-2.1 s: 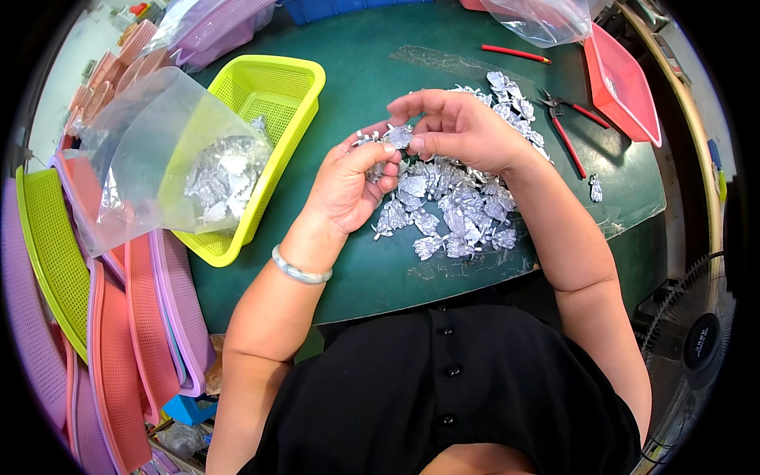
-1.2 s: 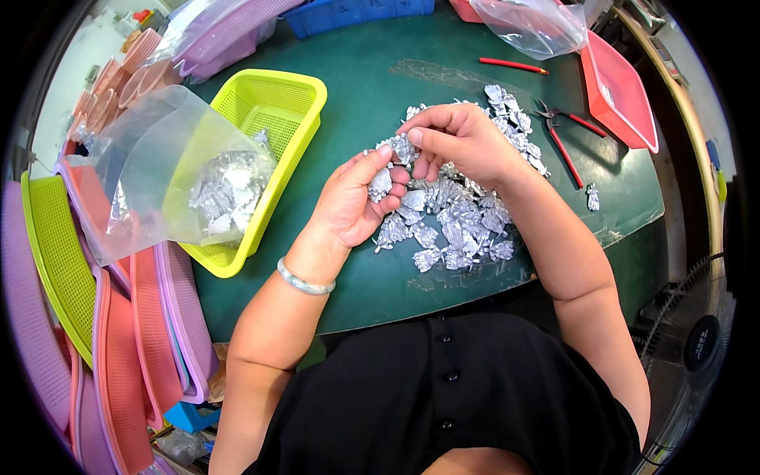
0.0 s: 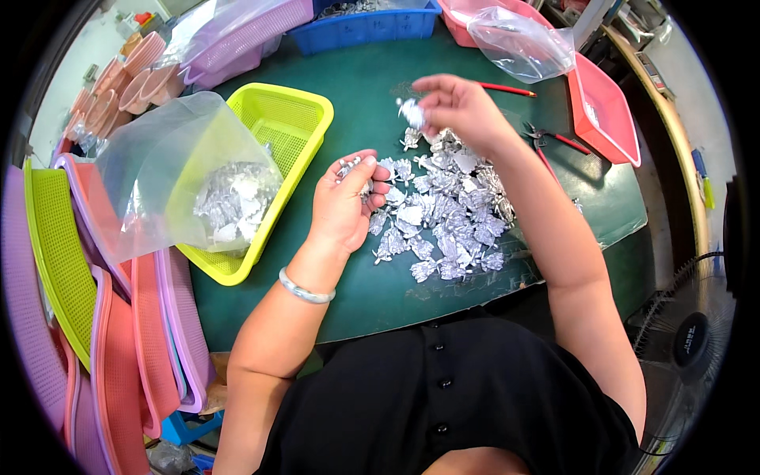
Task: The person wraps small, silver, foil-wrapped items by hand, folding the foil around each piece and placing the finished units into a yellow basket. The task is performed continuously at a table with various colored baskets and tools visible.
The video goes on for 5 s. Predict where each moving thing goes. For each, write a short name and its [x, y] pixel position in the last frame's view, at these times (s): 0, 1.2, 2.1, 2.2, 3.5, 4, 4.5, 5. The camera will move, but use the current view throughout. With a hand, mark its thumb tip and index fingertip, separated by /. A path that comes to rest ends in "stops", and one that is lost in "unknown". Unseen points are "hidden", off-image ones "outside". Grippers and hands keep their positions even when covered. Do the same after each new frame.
silver metal charm: [411, 113] [432, 89] stops
silver metal charm: [411, 139] [413, 137] [393, 180] [393, 180] [382, 184] hidden hidden hidden
silver metal charm: hidden hidden hidden hidden [415, 149] [415, 147] [396, 176] [394, 178]
right hand: [427, 115]/[415, 92] [424, 137]/[397, 116] [412, 179]/[397, 148] [413, 180]/[397, 148] [430, 152]/[417, 122] [430, 153]/[418, 117] [414, 169]/[401, 143] [412, 173]/[401, 144]

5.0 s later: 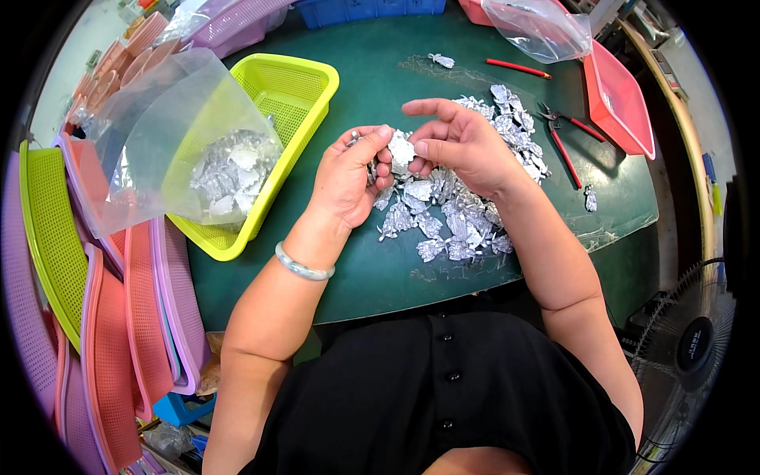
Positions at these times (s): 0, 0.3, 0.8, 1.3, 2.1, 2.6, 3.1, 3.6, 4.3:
silver metal charm: [442, 61] [442, 61] [442, 61] [442, 61] [442, 61] [442, 61] [442, 61] [449, 54] [459, 43]
bunch of silver metal charms: [366, 160] [367, 160] [367, 160] [367, 160] [364, 158] [370, 164] [366, 158] [374, 142] hidden
silver metal charm: [400, 150] [400, 147] [399, 148] [401, 150] [400, 144] [455, 52] [438, 68] [445, 57] [463, 32]
left hand: [386, 130]/[382, 136] [382, 129]/[388, 132] [384, 130]/[386, 133] [387, 129]/[381, 133] [377, 125]/[375, 134] [387, 135]/[387, 145] [390, 143]/[383, 143] [407, 150]/[404, 126] [134, 129]/[120, 102]
right hand: [419, 144]/[407, 115] [420, 143]/[408, 113] [419, 148]/[406, 117] [422, 147]/[406, 116] [409, 160]/[399, 116] [459, 56]/[457, 53] [448, 75]/[437, 63] [457, 58]/[453, 47] [471, 34]/[458, 18]

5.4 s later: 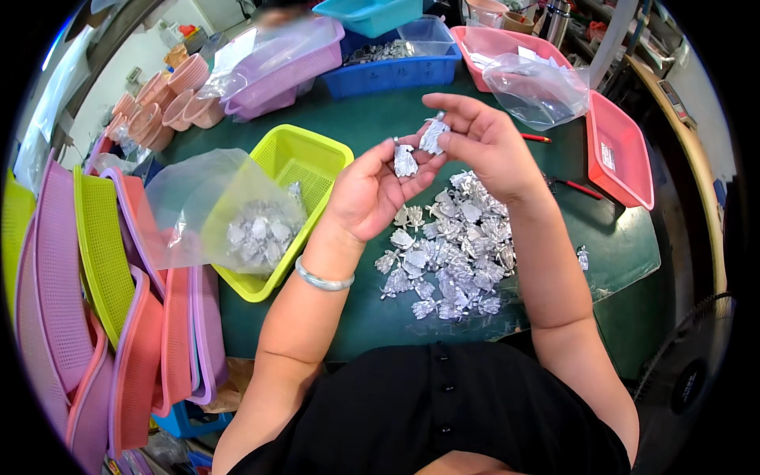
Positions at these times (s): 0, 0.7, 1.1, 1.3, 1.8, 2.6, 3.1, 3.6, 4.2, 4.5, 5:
silver metal charm: [405, 162] [402, 163] [405, 168] [411, 179] [403, 110] hidden hidden hidden hidden hidden hidden
silver metal charm: [433, 135] [436, 143] [432, 150] [420, 168] [410, 108] hidden hidden hidden hidden hidden hidden
left hand: [389, 137]/[425, 138] [369, 127]/[425, 141] [378, 133]/[425, 147] [395, 146]/[421, 154] [389, 96]/[407, 93] [436, 142]/[438, 139] [404, 230]/[412, 227] [408, 236]/[414, 234] [379, 209]/[391, 202] [379, 209]/[392, 210] [381, 211]/[394, 212]
right hand: [442, 136]/[426, 105] [453, 149]/[427, 111] [448, 159]/[423, 122] [441, 169]/[415, 137] [494, 196]/[478, 160] [471, 258]/[466, 220] [468, 235]/[453, 214] [457, 230]/[443, 207] [413, 214]/[406, 192] [416, 225]/[407, 198] [417, 230]/[407, 206]

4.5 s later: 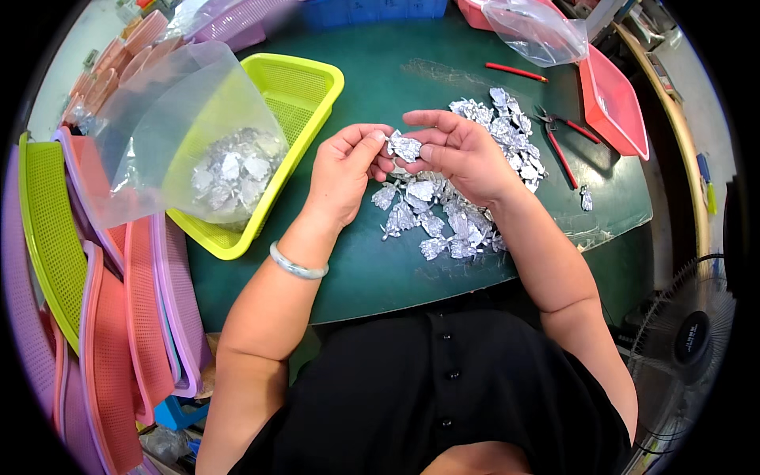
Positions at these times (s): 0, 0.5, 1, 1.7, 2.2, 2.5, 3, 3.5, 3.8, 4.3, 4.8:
silver metal charm: [404, 147] [398, 155] [400, 157] [392, 150] [369, 153] [366, 145] [363, 143] [364, 143] [368, 148] [374, 158] [369, 163]
silver metal charm: hidden hidden hidden hidden hidden [421, 156] [405, 149] [400, 152] [395, 153] [388, 153] [374, 162]
silver metal charm: hidden [403, 139] [403, 139] [403, 139] [403, 139] [403, 139] [403, 139] [403, 139] [403, 139] [411, 145] [417, 150]
right hand: [423, 150]/[409, 122] [425, 156]/[409, 131] [423, 161]/[410, 132] [437, 158]/[419, 132] [430, 157]/[406, 126] [433, 153]/[417, 124] [429, 144]/[418, 124] [422, 157]/[410, 132] [418, 163]/[408, 129] [426, 150]/[401, 119] [428, 143]/[416, 114]

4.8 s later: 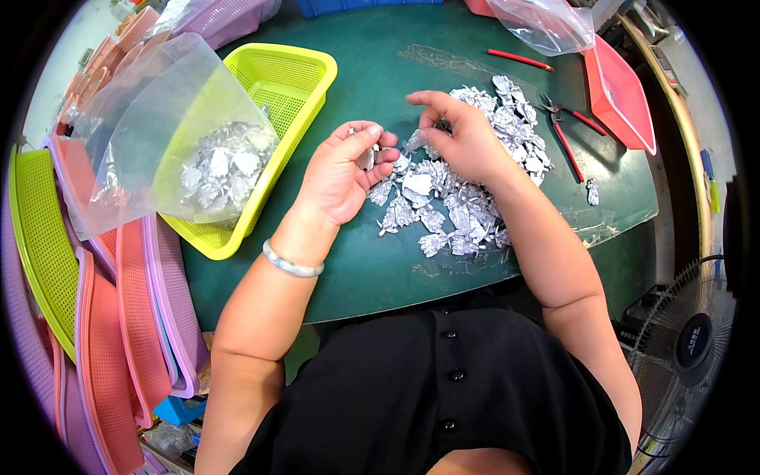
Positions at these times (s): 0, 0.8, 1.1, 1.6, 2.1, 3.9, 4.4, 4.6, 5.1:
silver metal charm: [416, 140] [406, 125] [400, 129] [390, 131] [383, 137] [377, 143] [348, 148] [354, 153] [345, 136]
silver metal charm: hidden hidden hidden hidden hidden hidden [392, 161] [391, 151] [388, 128]
left hand: [371, 126]/[380, 125] [378, 131]/[383, 131] [375, 128]/[384, 118] [365, 123]/[379, 114] [363, 123]/[377, 112] [358, 121]/[373, 110] [345, 116]/[353, 116] [358, 123]/[359, 118] [384, 138]/[377, 121]
right hand: [426, 133]/[414, 103] [432, 128]/[422, 107] [425, 145]/[418, 102] [427, 144]/[418, 103] [453, 136]/[440, 121] unknown

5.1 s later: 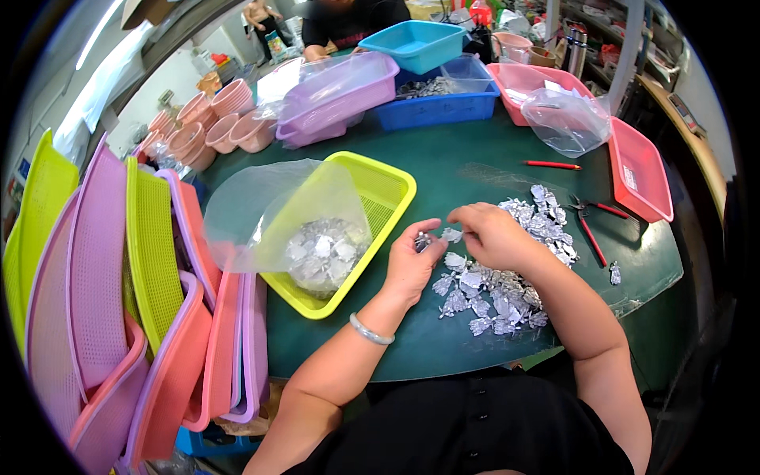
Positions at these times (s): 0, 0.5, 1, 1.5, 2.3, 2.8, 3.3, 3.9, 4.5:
silver metal charm: [422, 241] [436, 256] hidden hidden hidden hidden hidden hidden hidden
left hand: [448, 243]/[443, 229] [460, 255]/[458, 251] [434, 233]/[431, 238] [440, 238]/[439, 241] stops

